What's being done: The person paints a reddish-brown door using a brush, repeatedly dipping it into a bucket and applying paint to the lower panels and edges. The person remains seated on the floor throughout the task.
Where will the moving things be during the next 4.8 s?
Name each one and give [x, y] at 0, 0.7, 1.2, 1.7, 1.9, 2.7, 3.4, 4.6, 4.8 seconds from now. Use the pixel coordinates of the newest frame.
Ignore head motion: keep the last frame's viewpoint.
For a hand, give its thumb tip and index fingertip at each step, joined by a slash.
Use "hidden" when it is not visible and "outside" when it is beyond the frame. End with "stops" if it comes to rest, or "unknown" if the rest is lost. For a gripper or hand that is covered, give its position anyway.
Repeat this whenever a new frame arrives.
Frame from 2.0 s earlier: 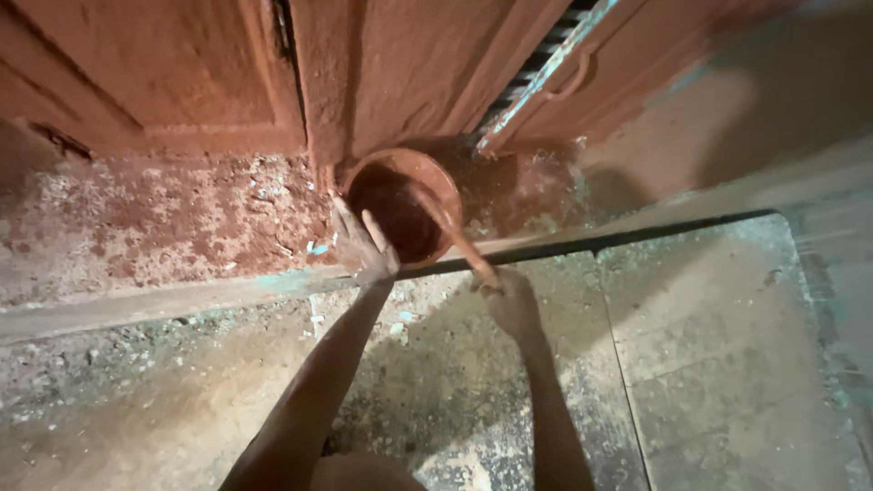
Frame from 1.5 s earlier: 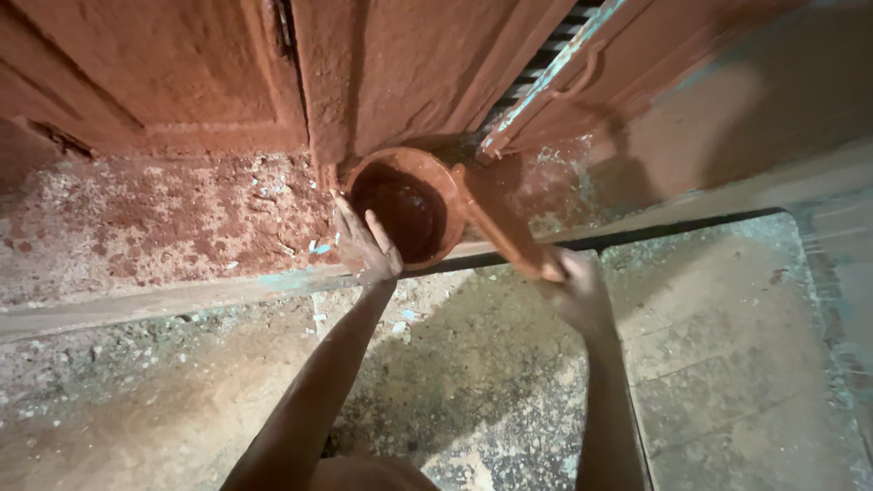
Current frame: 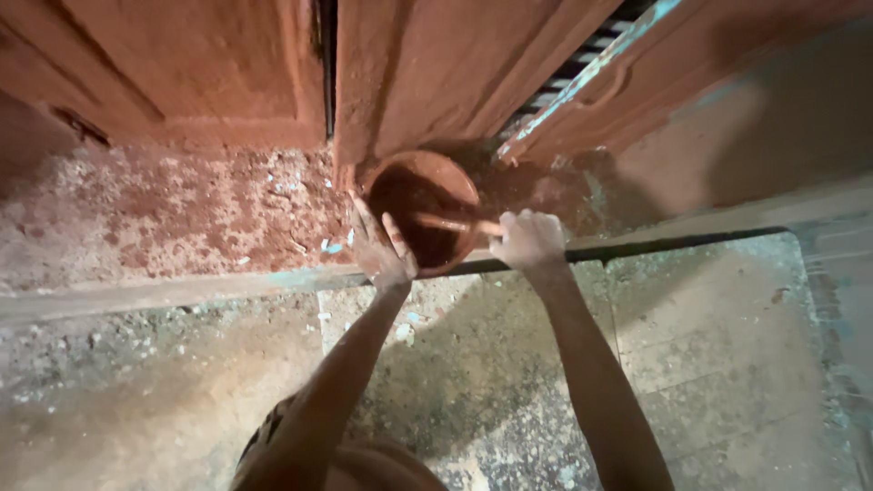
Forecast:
paint-covered flat paintbrush: [457, 225] [471, 249] [268, 208] [127, 140] outside outside [163, 184] [297, 128] [327, 162]
left hand: [387, 220]/[352, 195] [257, 301]/[239, 281] [50, 255]/[56, 245] outside outside outside outside [50, 178]/[35, 130] [106, 169]/[86, 124]
right hand: [494, 238]/[505, 232] [473, 284]/[454, 292] [269, 247]/[258, 273] [123, 162]/[113, 170] outside outside [150, 175]/[124, 194] [296, 149]/[286, 168] [316, 180]/[335, 177]

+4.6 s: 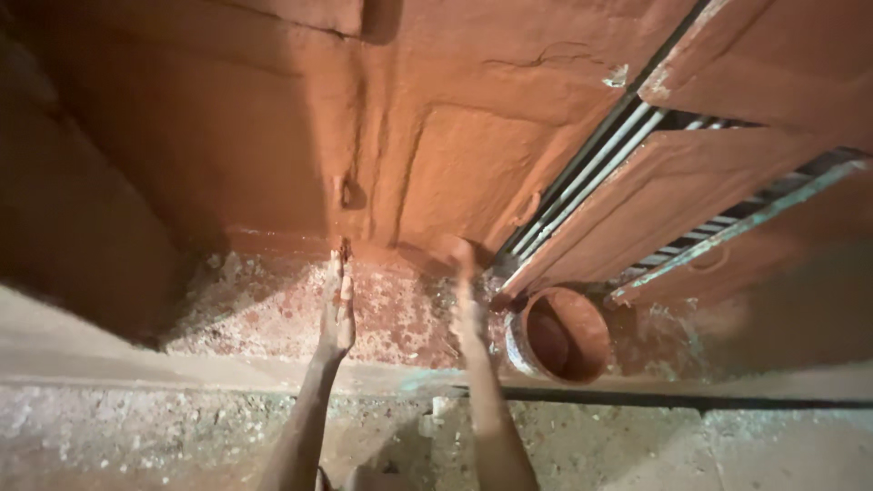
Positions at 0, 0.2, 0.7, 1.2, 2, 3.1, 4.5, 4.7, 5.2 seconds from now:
paint-covered flat paintbrush: [465, 266] [479, 292] [532, 219] [466, 312] [453, 297] [388, 158] [114, 68] [252, 99] [136, 73]
left hand: [348, 286]/[341, 256] [370, 283]/[360, 254] [424, 273]/[413, 241] [419, 267]/[406, 234] [416, 257]/[404, 223] [332, 231]/[314, 190] [78, 112]/[75, 52] [108, 125]/[104, 69] [94, 126]/[98, 73]
right hand: [464, 280]/[449, 292] [472, 303]/[480, 303] [520, 249]/[534, 237] [461, 306]/[456, 312] [454, 298]/[437, 299] [407, 196]/[385, 192] [156, 95]/[152, 120] [247, 111]/[231, 106] [174, 91]/[177, 123]

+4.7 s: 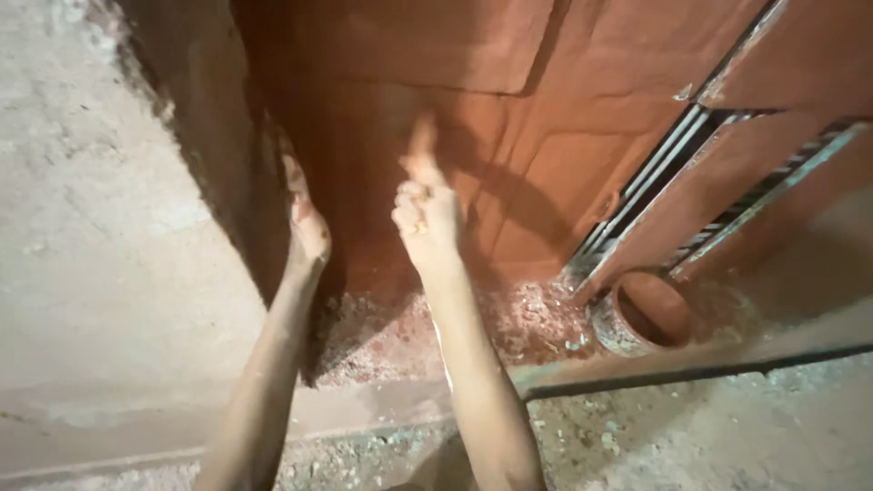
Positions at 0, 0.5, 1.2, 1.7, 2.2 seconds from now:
paint-covered flat paintbrush: [423, 153] [354, 147] [448, 188] [411, 301] [445, 196]
left hand: [301, 192]/[289, 152] [293, 194]/[288, 155] [332, 231]/[327, 195] [353, 254]/[377, 244] [372, 250]/[377, 237]
right hand: [422, 162]/[403, 161] [378, 155]/[382, 178] [442, 204]/[425, 201] [416, 294]/[415, 284] [439, 251]/[444, 233]

